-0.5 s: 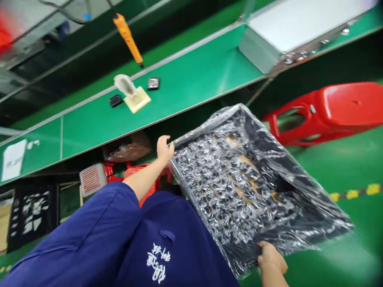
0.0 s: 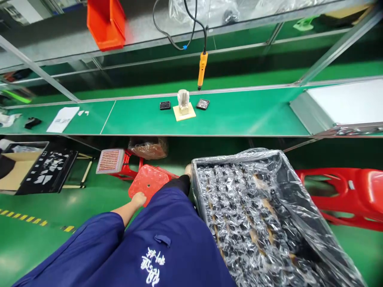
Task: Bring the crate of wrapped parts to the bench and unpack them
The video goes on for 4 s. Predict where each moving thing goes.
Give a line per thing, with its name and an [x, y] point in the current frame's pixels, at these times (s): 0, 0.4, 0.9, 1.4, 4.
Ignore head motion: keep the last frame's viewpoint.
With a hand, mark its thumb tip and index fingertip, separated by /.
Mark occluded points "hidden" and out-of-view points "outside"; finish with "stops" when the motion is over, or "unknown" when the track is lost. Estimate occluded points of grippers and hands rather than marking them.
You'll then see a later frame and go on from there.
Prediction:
plastic-lined black crate of parts: [266, 220] [259, 208] [251, 196] [255, 197] hidden

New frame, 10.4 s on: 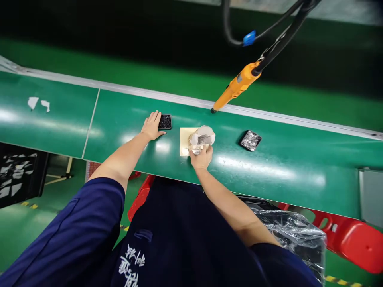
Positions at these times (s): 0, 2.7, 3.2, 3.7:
white jig on yellow base: [196, 140] [199, 149] stops
black part in clear wrapping: hidden hidden [285, 258] [300, 278]
right hand: [191, 151]/[204, 144] [183, 188]/[184, 188] [279, 255]/[286, 260] outside/[309, 282]

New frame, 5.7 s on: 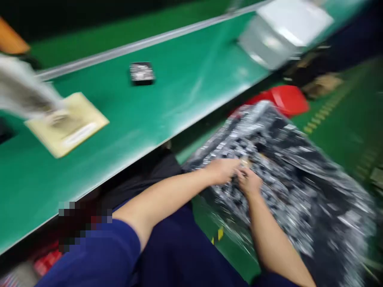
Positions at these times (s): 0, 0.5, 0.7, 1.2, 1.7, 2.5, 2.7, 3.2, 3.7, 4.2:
black part in clear wrapping: [242, 166] [253, 175] [249, 172] [245, 170] [249, 170] [239, 166] [237, 167] [246, 168] [261, 160] [249, 168]
left hand: [232, 177]/[241, 171] [250, 172]/[241, 157] [242, 177]/[242, 169] [243, 171]/[240, 172] [246, 176]/[234, 170] [240, 164]/[235, 164] [238, 164]/[232, 162] [241, 168]/[247, 167] [229, 170]/[242, 165] [239, 168]/[240, 169]
right hand: [232, 164]/[233, 169] [274, 169]/[265, 171] [265, 166]/[252, 166] [259, 167]/[252, 161] [263, 166]/[253, 169] [234, 173]/[240, 157] [241, 170]/[242, 160] [256, 165]/[251, 159] unknown

